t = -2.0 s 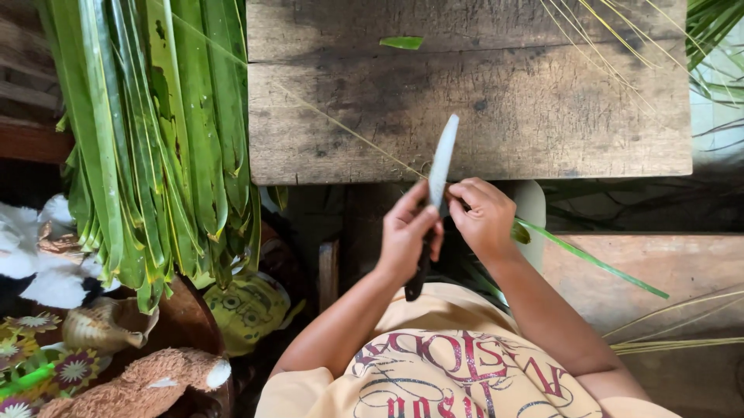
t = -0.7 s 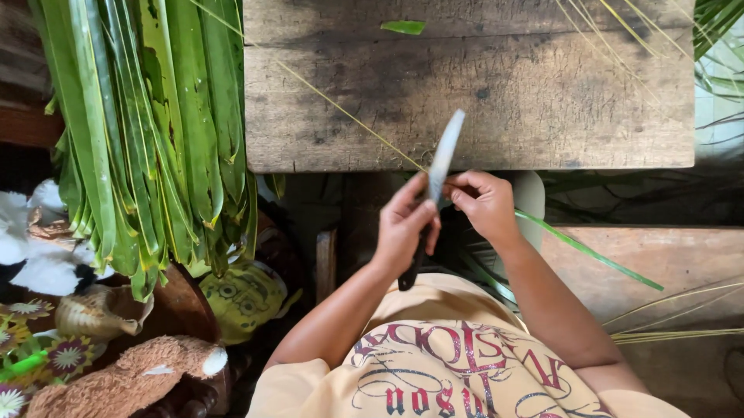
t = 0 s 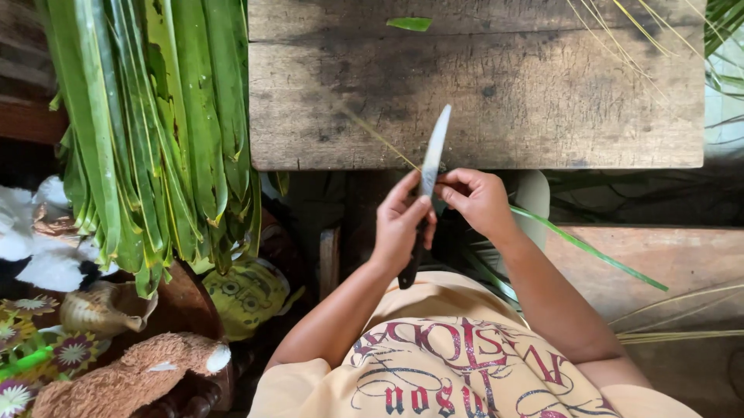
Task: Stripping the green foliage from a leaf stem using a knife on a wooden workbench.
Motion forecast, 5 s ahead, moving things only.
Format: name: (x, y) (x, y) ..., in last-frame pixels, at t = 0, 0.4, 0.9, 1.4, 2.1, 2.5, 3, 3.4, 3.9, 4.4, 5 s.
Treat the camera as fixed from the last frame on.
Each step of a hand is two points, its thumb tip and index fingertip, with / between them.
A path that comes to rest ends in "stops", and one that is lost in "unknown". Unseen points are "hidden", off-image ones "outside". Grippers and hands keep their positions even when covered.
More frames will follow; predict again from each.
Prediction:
black-handled knife: (427, 193) (395, 170) (422, 188) (418, 185) (421, 187) (428, 193) (424, 191) (418, 186) (402, 177) (391, 170) (437, 204)
thin palm leaf stem: (363, 124) (348, 110) (355, 111) (358, 105) (356, 108) (360, 110) (354, 117) (351, 115) (346, 120) (353, 104) (363, 107)
left hand: (426, 199)/(416, 167) (399, 176)/(385, 148) (422, 192)/(415, 162) (418, 188)/(412, 156) (422, 190)/(419, 162) (430, 195)/(425, 165) (425, 193)/(421, 166) (420, 187)/(416, 162) (404, 179)/(397, 154) (396, 178)/(380, 149) (438, 209)/(429, 167)

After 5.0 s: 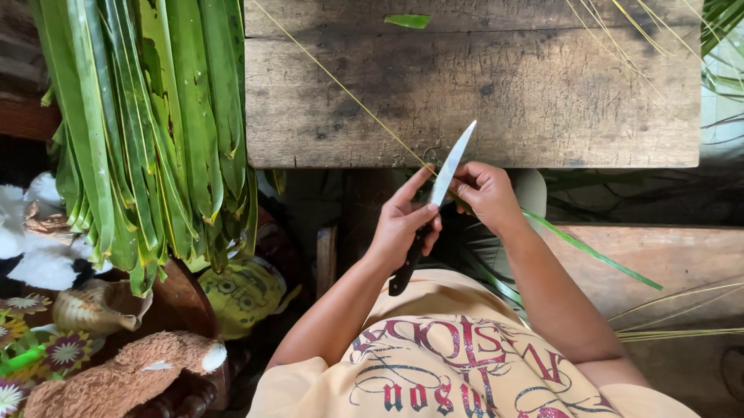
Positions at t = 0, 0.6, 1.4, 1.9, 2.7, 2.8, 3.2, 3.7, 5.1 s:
black-handled knife: (435, 203) (422, 188) (398, 176) (439, 211) (429, 197) (417, 187) (424, 194) (424, 192) (429, 197)
thin palm leaf stem: (360, 104) (356, 105) (342, 115) (366, 114) (356, 105) stops
left hand: (435, 208)/(427, 165) (422, 191)/(414, 156) (402, 179)/(385, 146) (442, 212)/(437, 176) (432, 196)/(426, 165) (418, 187)/(411, 157) (424, 194)/(418, 165) (428, 190)/(423, 160) (430, 197)/(421, 168)

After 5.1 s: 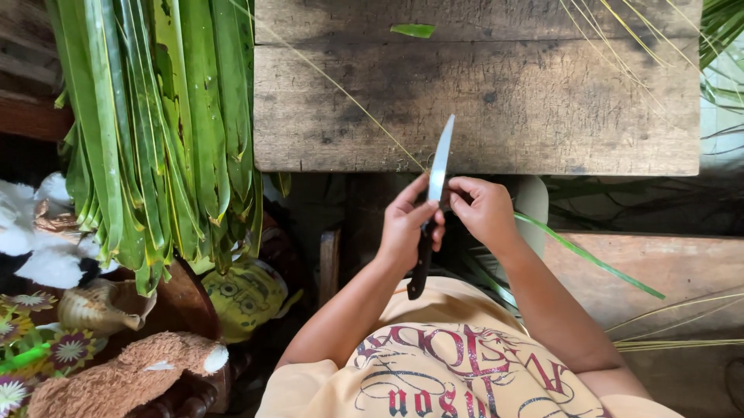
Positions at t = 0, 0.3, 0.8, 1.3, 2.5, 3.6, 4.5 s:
black-handled knife: (434, 202) (427, 195) (424, 193) (430, 198) (420, 186) stops
thin palm leaf stem: (365, 111) (365, 111) (367, 119) (366, 120) (364, 120) (474, 121) (527, 193)
left hand: (435, 202)/(426, 174) (429, 194)/(421, 167) (426, 193)/(419, 166) (433, 198)/(423, 169) (421, 187)/(413, 158) (416, 190)/(396, 158) (421, 186)/(415, 162)
right hand: (450, 195)/(441, 187) (449, 195)/(443, 186) (449, 194)/(444, 188) (453, 196)/(447, 188) (450, 190)/(442, 190) (476, 164)/(473, 165) (482, 179)/(472, 184)

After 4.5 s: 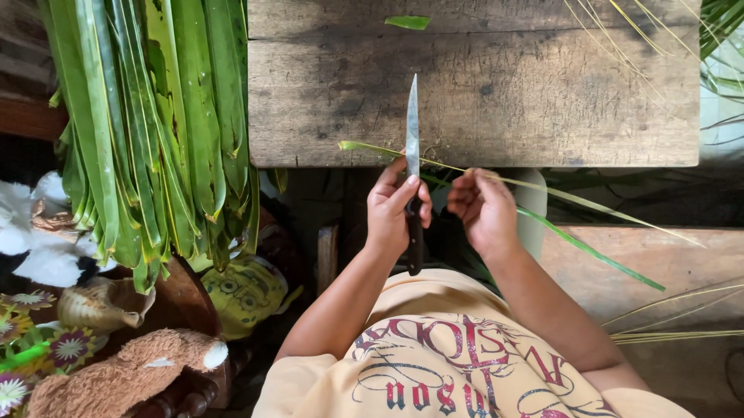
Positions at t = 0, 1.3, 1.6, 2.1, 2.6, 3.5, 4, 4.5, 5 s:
black-handled knife: (414, 174) (422, 185) (422, 184) (422, 179) (416, 169) (405, 167) (439, 193) (425, 178) (403, 166)
thin palm leaf stem: (523, 185) (438, 172) (439, 173) (438, 175) (439, 183) (447, 182) (442, 175) (442, 176) (440, 183)
left hand: (416, 179)/(410, 155) (424, 190)/(411, 147) (425, 190)/(415, 149) (425, 187)/(419, 153) (414, 182)/(390, 137) (406, 176)/(390, 138) (438, 199)/(433, 152) (425, 188)/(424, 158) (404, 173)/(381, 132)
right hand: (478, 171)/(468, 176) (441, 177)/(434, 171) (441, 178)/(434, 172) (442, 180)/(434, 174) (444, 189)/(436, 180) (453, 188)/(447, 182) (455, 187)/(450, 176) (449, 181)/(444, 179) (445, 191)/(441, 183)

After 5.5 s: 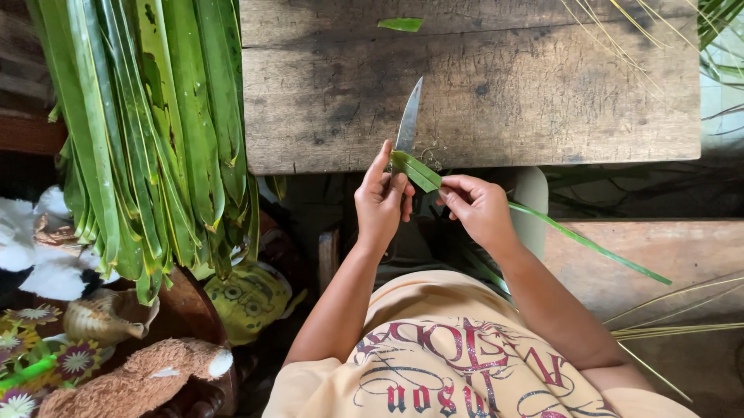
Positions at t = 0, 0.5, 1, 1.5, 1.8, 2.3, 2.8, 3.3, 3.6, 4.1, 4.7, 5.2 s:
black-handled knife: (399, 172) (421, 183) (420, 183) (409, 175) (437, 192) (428, 182) (438, 194) (411, 172) (436, 193) (437, 193) (436, 193) (427, 184)
thin palm leaf stem: (442, 190) (440, 180) (439, 175) (439, 170) (430, 158) (444, 173) (436, 163) (444, 173) (437, 160) (437, 161) (435, 163) (444, 176)
left hand: (401, 177)/(386, 144) (420, 184)/(418, 156) (425, 190)/(418, 156) (407, 182)/(404, 145) (438, 194)/(436, 158) (429, 190)/(420, 152) (439, 197)/(435, 156) (412, 176)/(406, 141) (438, 193)/(434, 153) (438, 196)/(435, 161) (438, 195)/(436, 162) (428, 187)/(424, 153)
right hand: (442, 193)/(435, 182) (445, 186)/(434, 173) (446, 184)/(437, 174) (455, 182)/(444, 174) (453, 181)/(444, 177) (457, 185)/(449, 178) (456, 181)/(448, 179) (455, 182)/(449, 177) (457, 179)/(450, 174) (460, 180)/(452, 174) (459, 179)/(450, 175) (453, 180)/(445, 177)

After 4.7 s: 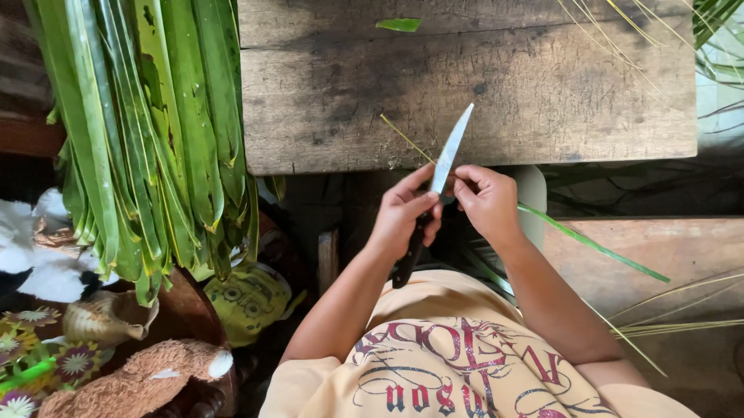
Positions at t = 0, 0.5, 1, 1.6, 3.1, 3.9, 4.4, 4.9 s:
black-handled knife: (435, 193) (425, 184) (415, 178) (426, 188) (435, 194) (418, 182) (413, 182) (428, 192)
thin palm leaf stem: (434, 163) (443, 176) (439, 173) (443, 176) (568, 270) stops
left hand: (436, 195)/(434, 162) (426, 187)/(423, 153) (416, 177)/(412, 148) (426, 189)/(422, 159) (436, 198)/(435, 159) (422, 184)/(409, 142) (418, 183)/(411, 145) (430, 194)/(427, 152)

